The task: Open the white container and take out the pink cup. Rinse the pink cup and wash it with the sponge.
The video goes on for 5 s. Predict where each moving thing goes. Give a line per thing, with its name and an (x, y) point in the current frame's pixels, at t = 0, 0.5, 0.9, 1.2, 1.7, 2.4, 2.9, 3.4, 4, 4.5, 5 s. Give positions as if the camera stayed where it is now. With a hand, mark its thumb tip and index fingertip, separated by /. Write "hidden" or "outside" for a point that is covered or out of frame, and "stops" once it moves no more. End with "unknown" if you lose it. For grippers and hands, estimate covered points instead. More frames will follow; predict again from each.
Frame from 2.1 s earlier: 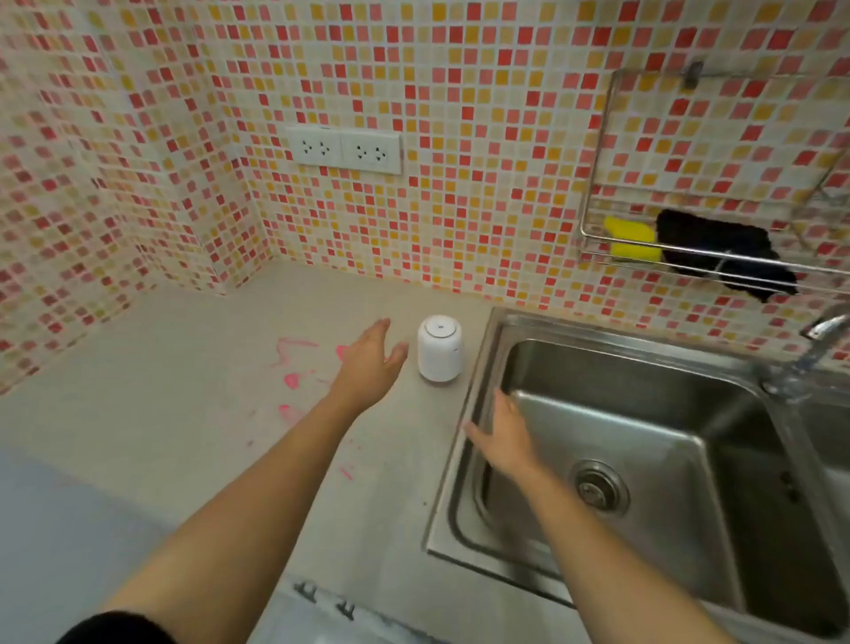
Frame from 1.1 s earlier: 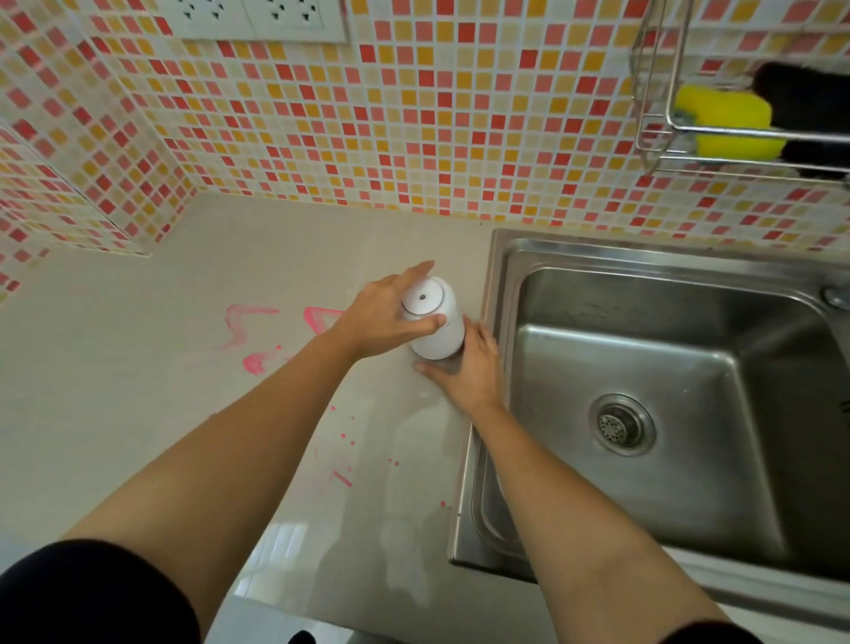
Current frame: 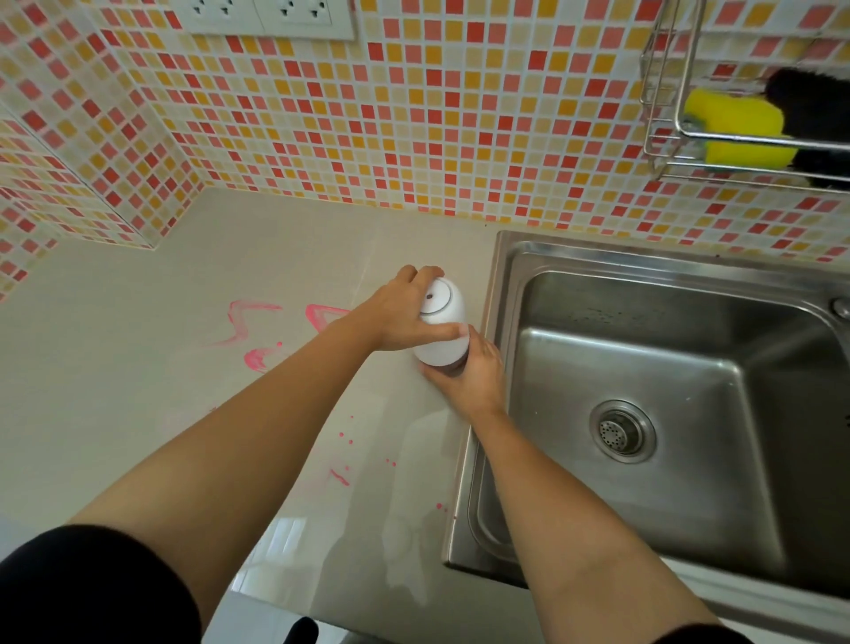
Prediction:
white container cover: (441, 320) (439, 299) (331, 280) (334, 338) (359, 340) stops
pink-stained translucent cup: (448, 364) (443, 353) (443, 335) (443, 333) (445, 333) (444, 334) (536, 349) (744, 422) (764, 419) (759, 417) (750, 406)
left hand: (459, 334)/(442, 270) (460, 308)/(440, 242) (306, 264)/(320, 274) (353, 349)/(337, 329) (387, 368)/(340, 331) (310, 391)/(289, 341) (429, 330)/(441, 296) (599, 473)/(588, 441) (628, 525)/(600, 484) (627, 525)/(598, 485) (624, 516)/(594, 480)
right hand: (418, 360)/(452, 327) (418, 361)/(452, 330) (417, 363)/(457, 329) (415, 361)/(455, 330) (419, 362)/(457, 331) (413, 361)/(452, 324) (501, 381)/(544, 336) (704, 451)/(761, 412) (760, 460)/(790, 396) (789, 450)/(779, 378) (813, 434)/(773, 371)

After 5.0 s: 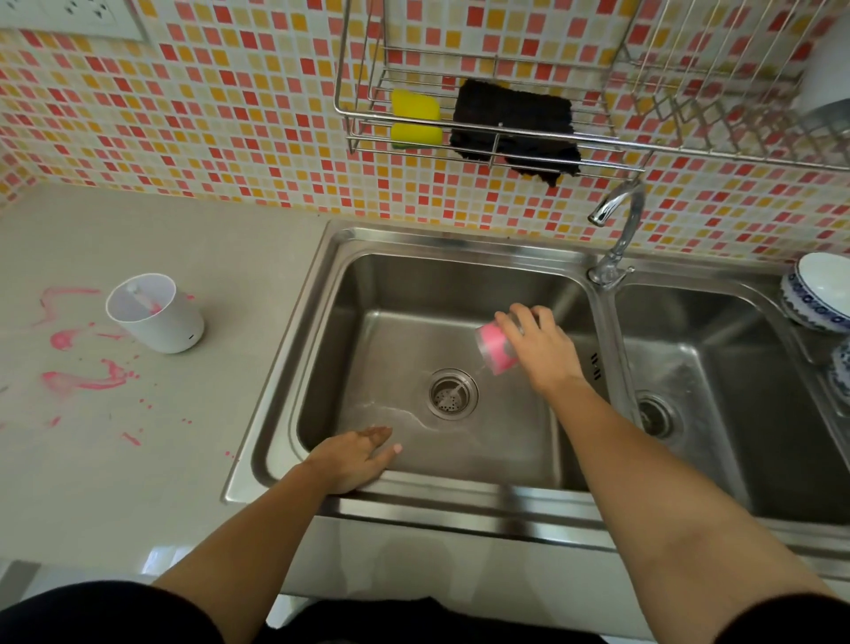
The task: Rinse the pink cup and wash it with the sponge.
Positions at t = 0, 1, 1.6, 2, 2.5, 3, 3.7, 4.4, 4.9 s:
pink-stained translucent cup: (499, 347) (484, 346) (486, 355) (505, 349) (561, 284) (564, 286) (559, 288) (570, 284) (516, 330)
chrome faucet handle: (615, 275) (615, 275) (615, 275) (615, 275) (612, 281) (604, 277) (598, 279) (614, 272) (617, 275)
left hand: (397, 445)/(391, 425) (476, 345)/(480, 335) (509, 364)/(481, 334) (530, 371)/(498, 325) (582, 307)/(549, 260) (587, 300)/(552, 260) (582, 303)/(547, 262) (593, 303)/(563, 251) (531, 360)/(511, 304)
right hand: (541, 364)/(511, 316) (482, 396)/(487, 353) (530, 397)/(503, 352) (579, 367)/(582, 335) (604, 303)/(623, 262) (608, 308)/(603, 257) (593, 283)/(592, 272) (637, 266)/(628, 262) (611, 305)/(610, 303)

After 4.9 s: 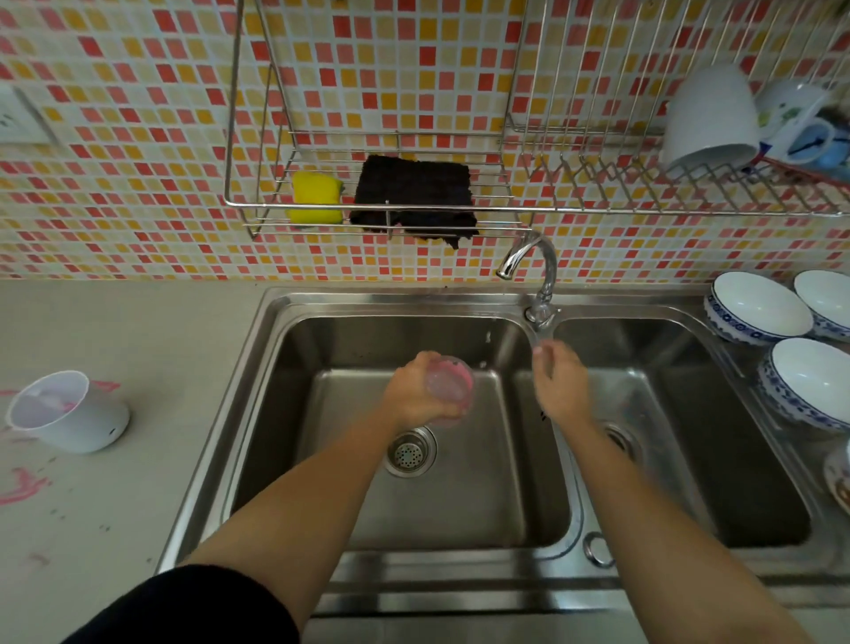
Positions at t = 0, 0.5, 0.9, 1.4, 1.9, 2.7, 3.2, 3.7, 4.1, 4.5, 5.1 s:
pink-stained translucent cup: (449, 385) (420, 431) (406, 429) (402, 422) (401, 410) (368, 375) (337, 373) (366, 389) (380, 382) (386, 393) (396, 403)
yellow and green sponge: (316, 198) (316, 198) (316, 198) (316, 198) (316, 198) (316, 198) (310, 166) (392, 294) (416, 395) (409, 408) hidden
left hand: (464, 415)/(443, 358) (430, 457)/(417, 399) (418, 445)/(401, 393) (409, 450)/(404, 390) (396, 427)/(423, 389) (389, 390)/(357, 345) (359, 389)/(332, 343) (385, 417)/(367, 363) (397, 417)/(374, 354) (402, 429)/(386, 362) (406, 440)/(391, 375)
right hand: (537, 349)/(539, 346) (538, 443)/(568, 417) (538, 446)/(566, 417) (539, 449)/(567, 419) (538, 448)/(567, 419) (322, 158)/(324, 150) (298, 174)/(329, 146) (385, 318)/(379, 291) (438, 409)/(395, 381) (443, 418)/(400, 402) (436, 428)/(407, 419)

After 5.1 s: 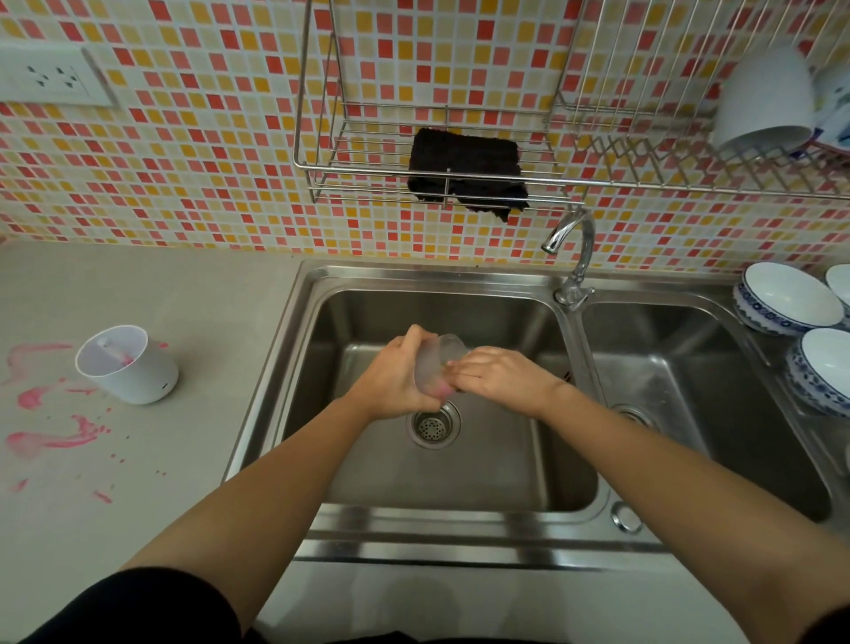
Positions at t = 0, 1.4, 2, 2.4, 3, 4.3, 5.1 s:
pink-stained translucent cup: (440, 368) (445, 359) (446, 351) (444, 353) (445, 357) (448, 346) (445, 353)
left hand: (448, 403)/(435, 342) (442, 392)/(435, 329) (433, 385)/(428, 326) (443, 395)/(435, 328) (443, 394)/(432, 326) (432, 379)/(428, 322) (440, 387)/(434, 322)
right hand: (475, 395)/(449, 384) (504, 403)/(456, 383) (482, 383)/(435, 365) (495, 385)/(442, 373) (496, 395)/(445, 380) (456, 386)/(435, 365) (475, 387)/(434, 361)

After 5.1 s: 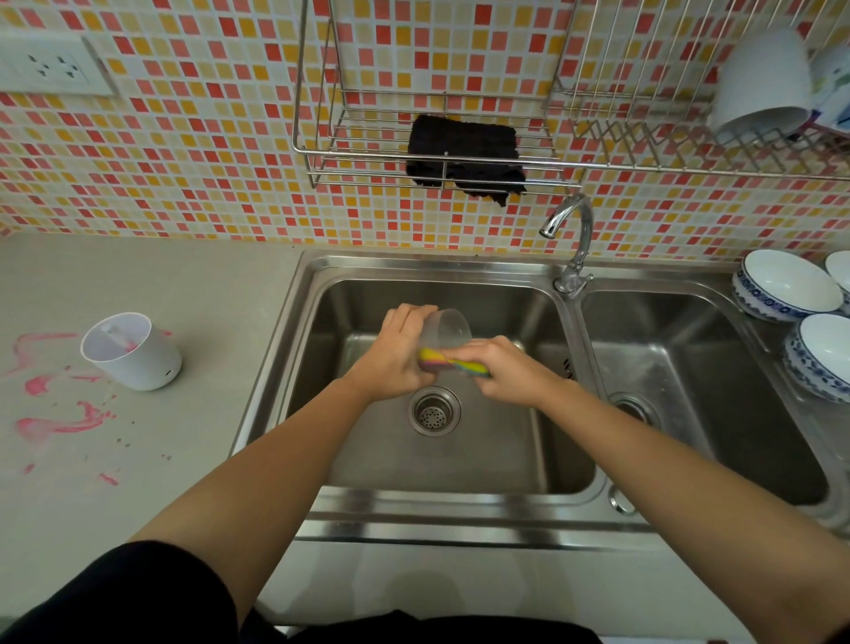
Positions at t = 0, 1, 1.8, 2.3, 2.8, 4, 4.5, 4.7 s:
pink-stained translucent cup: (444, 337) (447, 343) (448, 348) (454, 345) (463, 348) (451, 353) (449, 352) (444, 347)
yellow and green sponge: (452, 361) (454, 370) (455, 372) (462, 373) (465, 375) (476, 336) (492, 316) (499, 280)
left hand: (439, 371)/(433, 307) (430, 372)/(429, 314) (441, 383)/(444, 311) (445, 378)/(444, 317) (453, 385)/(451, 322) (466, 382)/(449, 336) (465, 373)/(439, 334) (460, 368)/(433, 326)
right hand: (473, 370)/(433, 345) (447, 382)/(434, 361) (464, 382)/(445, 373) (479, 389)/(437, 366) (467, 393)/(437, 369) (466, 346)/(462, 327) (490, 304)/(493, 304) (499, 262)/(501, 252)

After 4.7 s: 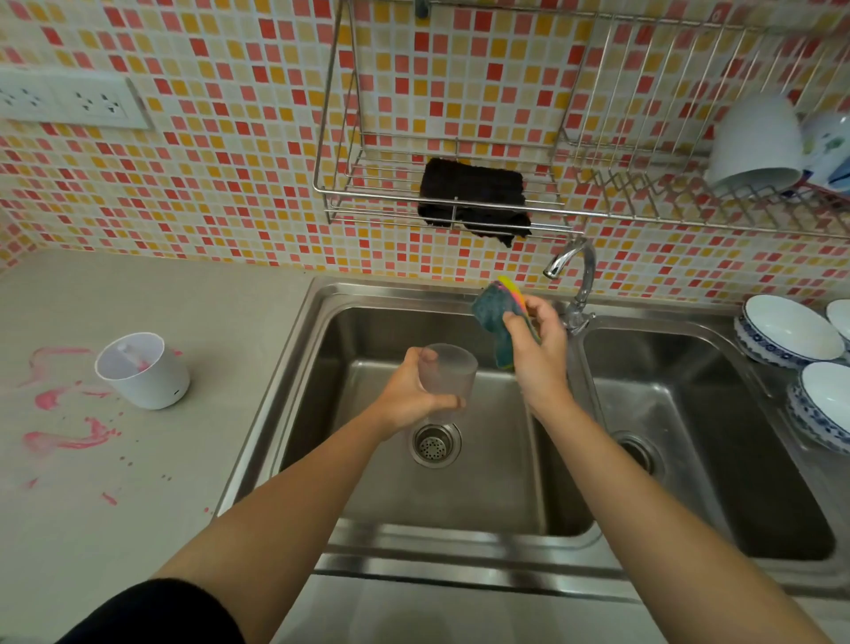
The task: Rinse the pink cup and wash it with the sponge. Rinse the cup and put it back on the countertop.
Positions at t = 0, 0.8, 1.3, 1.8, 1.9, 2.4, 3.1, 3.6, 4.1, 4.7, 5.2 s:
pink-stained translucent cup: (446, 378) (389, 337) (448, 357) (507, 357) (504, 347) (515, 343) (510, 354) (520, 346) (513, 352) (517, 350) (442, 392)
yellow and green sponge: (502, 317) (394, 197) (393, 189) stops
left hand: (462, 400)/(437, 357) (403, 368)/(381, 313) (464, 387)/(441, 331) (533, 371)/(493, 331) (529, 366)/(492, 324) (536, 361)/(499, 321) (531, 364)/(512, 323) (531, 353)/(520, 311) (525, 362)/(516, 319) (526, 358)/(509, 319) (464, 412)/(433, 368)
right hand: (503, 300)/(505, 290) (351, 169)/(373, 176) (638, 218)/(601, 222) (575, 342)/(588, 302) (568, 347)/(573, 298) (561, 399)/(586, 362) (578, 424)/(597, 401) stops

